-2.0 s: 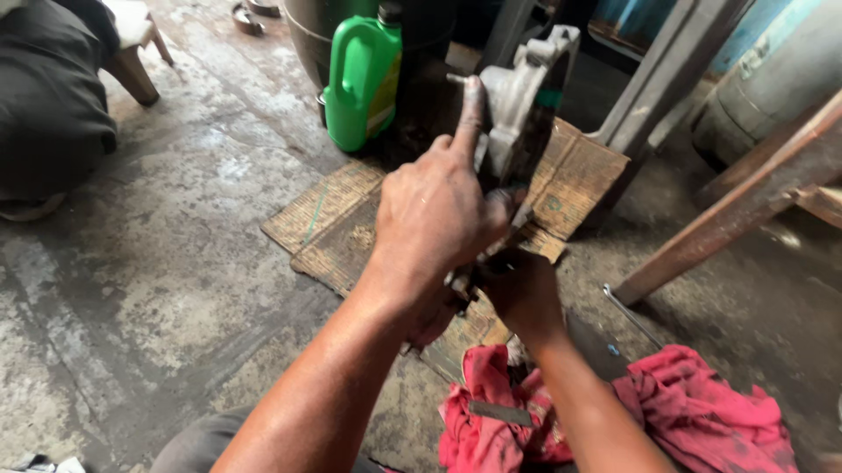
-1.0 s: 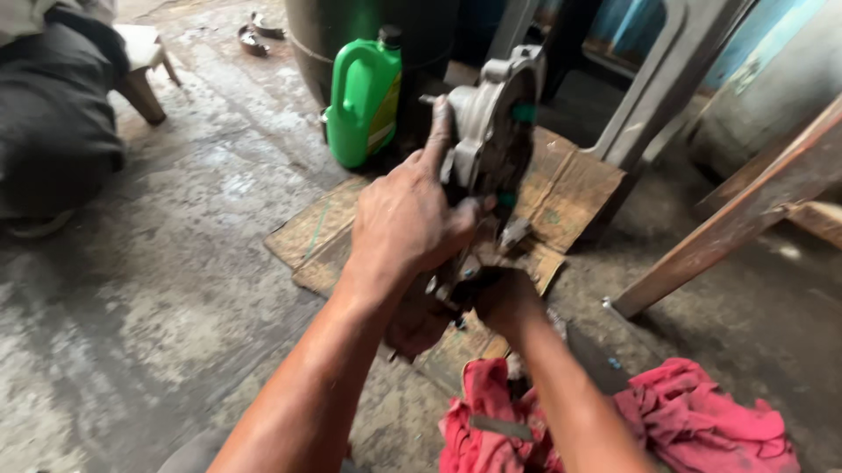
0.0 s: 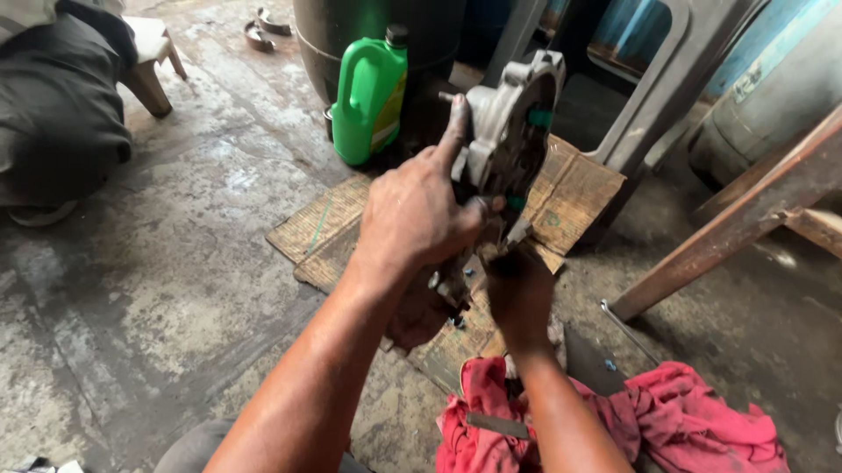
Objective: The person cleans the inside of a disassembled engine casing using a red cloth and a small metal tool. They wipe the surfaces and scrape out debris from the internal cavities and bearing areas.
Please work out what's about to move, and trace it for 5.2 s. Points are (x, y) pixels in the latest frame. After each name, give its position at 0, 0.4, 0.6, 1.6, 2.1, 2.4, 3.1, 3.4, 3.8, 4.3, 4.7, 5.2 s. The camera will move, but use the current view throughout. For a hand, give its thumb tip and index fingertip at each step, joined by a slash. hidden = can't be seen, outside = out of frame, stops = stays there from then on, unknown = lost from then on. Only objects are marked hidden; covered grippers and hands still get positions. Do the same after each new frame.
flat grey metal scraper: (497, 424) (497, 424) (497, 424) (497, 424) (497, 424) (497, 424) (497, 424) (497, 424) (497, 424) (488, 345) (480, 281) (461, 290)
dark folded abrasive strip: (503, 265) (481, 281) (476, 287) (476, 290) (472, 291) (484, 305) (473, 286) (480, 266) (472, 280) (518, 359) hidden hidden
right hand: (489, 268)/(495, 276) (461, 279)/(473, 286) (455, 286)/(465, 291) (457, 282)/(467, 284) (462, 280)/(473, 289) (469, 305)/(485, 305) (465, 281)/(473, 287) (455, 283)/(462, 284) (454, 289)/(456, 275) (490, 430)/(484, 401) (488, 301)/(490, 304) (459, 305)/(466, 303)

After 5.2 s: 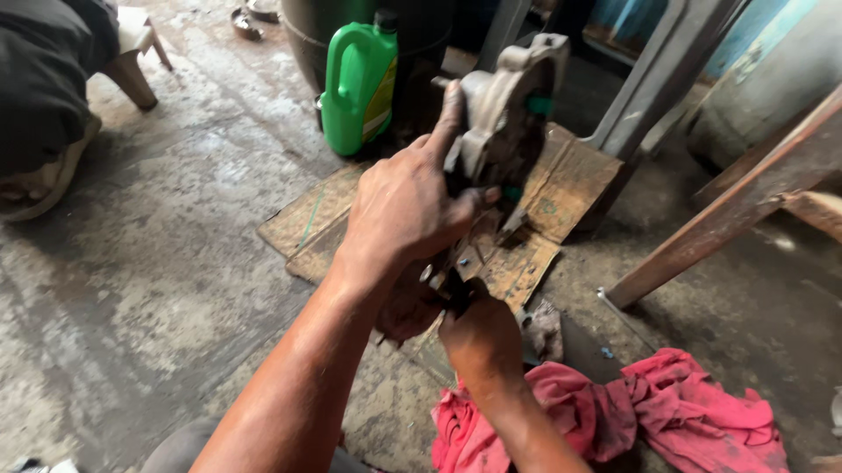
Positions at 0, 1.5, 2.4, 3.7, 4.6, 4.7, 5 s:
grey metal engine casing: (474, 192) (466, 194) (473, 194) (479, 189) (478, 188) (465, 186) (451, 187)
flat grey metal scraper: (455, 286) (443, 285) (455, 292) (450, 287) (453, 287) (469, 272) (472, 282)
left hand: (490, 194)/(449, 72) (471, 201)/(439, 78) (488, 202)/(459, 78) (496, 201)/(464, 72) (483, 200)/(456, 72) (484, 194)/(455, 64) (453, 199)/(421, 75)
right hand: (456, 300)/(463, 299) (446, 287)/(448, 289) (466, 298)/(456, 279) (465, 300)/(453, 279) (457, 287)/(449, 275) (479, 281)/(478, 271) (472, 285)/(465, 279)

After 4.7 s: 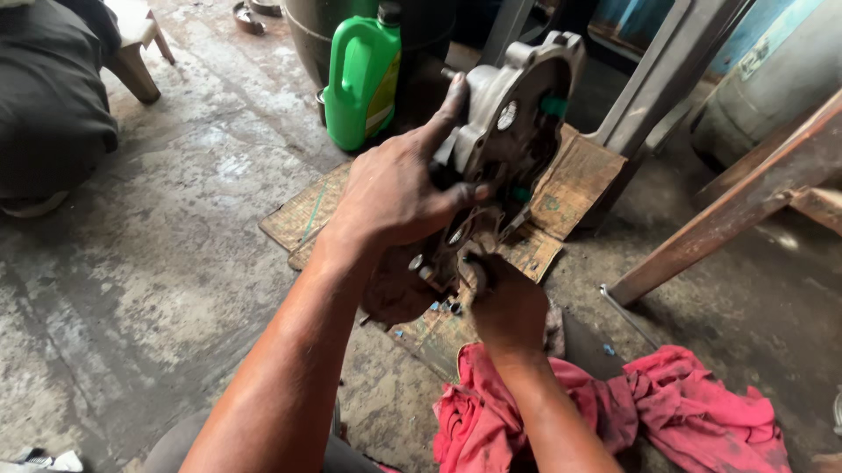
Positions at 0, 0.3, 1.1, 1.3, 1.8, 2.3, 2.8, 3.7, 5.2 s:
grey metal engine casing: (471, 187) (457, 188) (457, 180) (454, 182) (453, 178) (450, 181) (449, 181) (454, 187) (402, 303)
flat grey metal scraper: (474, 272) (475, 283) (453, 261) (453, 265) (449, 263) (446, 266) (469, 247) (465, 264) hidden
left hand: (489, 195)/(462, 66) (459, 199)/(428, 77) (457, 194)/(428, 74) (450, 195)/(422, 83) (454, 189)/(423, 76) (452, 190)/(417, 78) (450, 185)/(412, 79) (459, 187)/(425, 72) (374, 273)/(360, 254)
right hand: (484, 281)/(482, 271) (476, 285)/(470, 279) (459, 270)/(450, 257) (464, 266)/(454, 257) (462, 265)/(453, 251) (464, 266)/(454, 250) (466, 247)/(463, 232) (465, 259)/(463, 248) (523, 388)/(525, 379)

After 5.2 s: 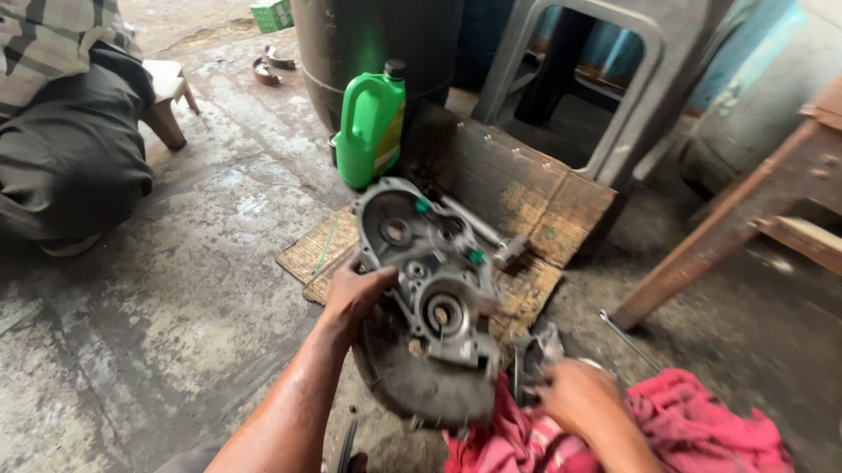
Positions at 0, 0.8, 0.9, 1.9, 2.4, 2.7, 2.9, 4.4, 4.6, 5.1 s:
grey metal engine casing: (424, 302) (445, 309) stops
dark folded abrasive strip: hidden (497, 342) (496, 344) (489, 320) (493, 325) (500, 329) (498, 328) (456, 324) (467, 310) (460, 304)
left hand: (395, 270)/(379, 250) (409, 266)/(376, 253) stops
right hand: (547, 392)/(549, 382) (484, 342)/(486, 330) (484, 341)/(485, 331) (465, 352)/(482, 316) (462, 361)/(486, 317) (463, 361)/(485, 317) (464, 364)/(487, 322) (469, 357)/(440, 331) (461, 342)/(451, 299) (467, 327)/(456, 296)

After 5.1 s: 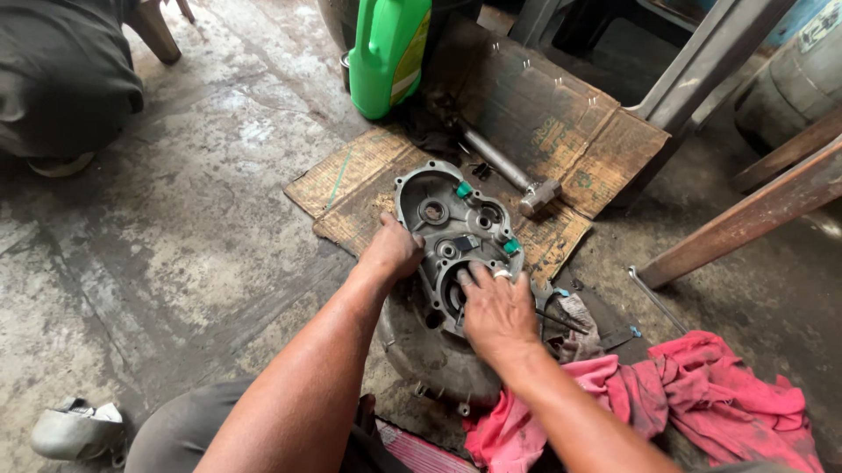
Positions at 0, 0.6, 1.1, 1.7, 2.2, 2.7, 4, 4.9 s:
dark folded abrasive strip: (467, 277) (458, 286) (447, 302) hidden hidden (454, 312) hidden hidden
right hand: (473, 302)/(463, 272) (477, 304)/(457, 288) (467, 316)/(443, 301) (454, 295)/(443, 285) (470, 299)/(451, 281) (473, 319)/(443, 302) (485, 291)/(464, 275) (454, 289)/(453, 290)

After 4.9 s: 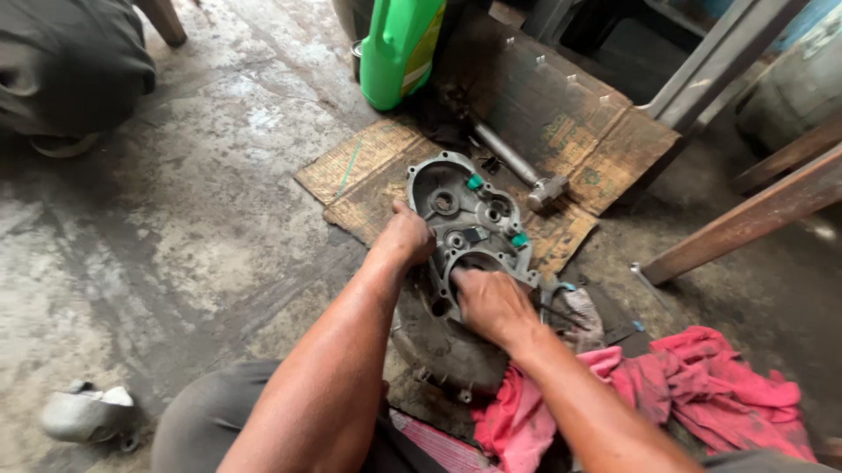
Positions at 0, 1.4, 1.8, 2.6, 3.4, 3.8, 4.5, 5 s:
grey metal engine casing: (459, 271) (454, 274) (458, 273) (461, 271) (454, 280) (440, 286) (462, 284) (465, 286)
dark folded abrasive strip: hidden (463, 282) hidden hidden hidden (578, 356) (618, 413) (618, 413)
left hand: (425, 227)/(386, 205) (425, 230)/(395, 215) (430, 228)/(392, 210) (429, 226)/(394, 212) (433, 243)/(378, 208) (430, 261)/(372, 219) (419, 277)/(405, 247) (423, 270)/(413, 255)
right hand: (466, 278)/(463, 279) (474, 283)/(466, 279) (498, 289)/(495, 290) (511, 295)/(509, 293) (584, 328)/(599, 340) (586, 341)/(579, 309) (806, 347)/(815, 291) (812, 365)/(820, 309)

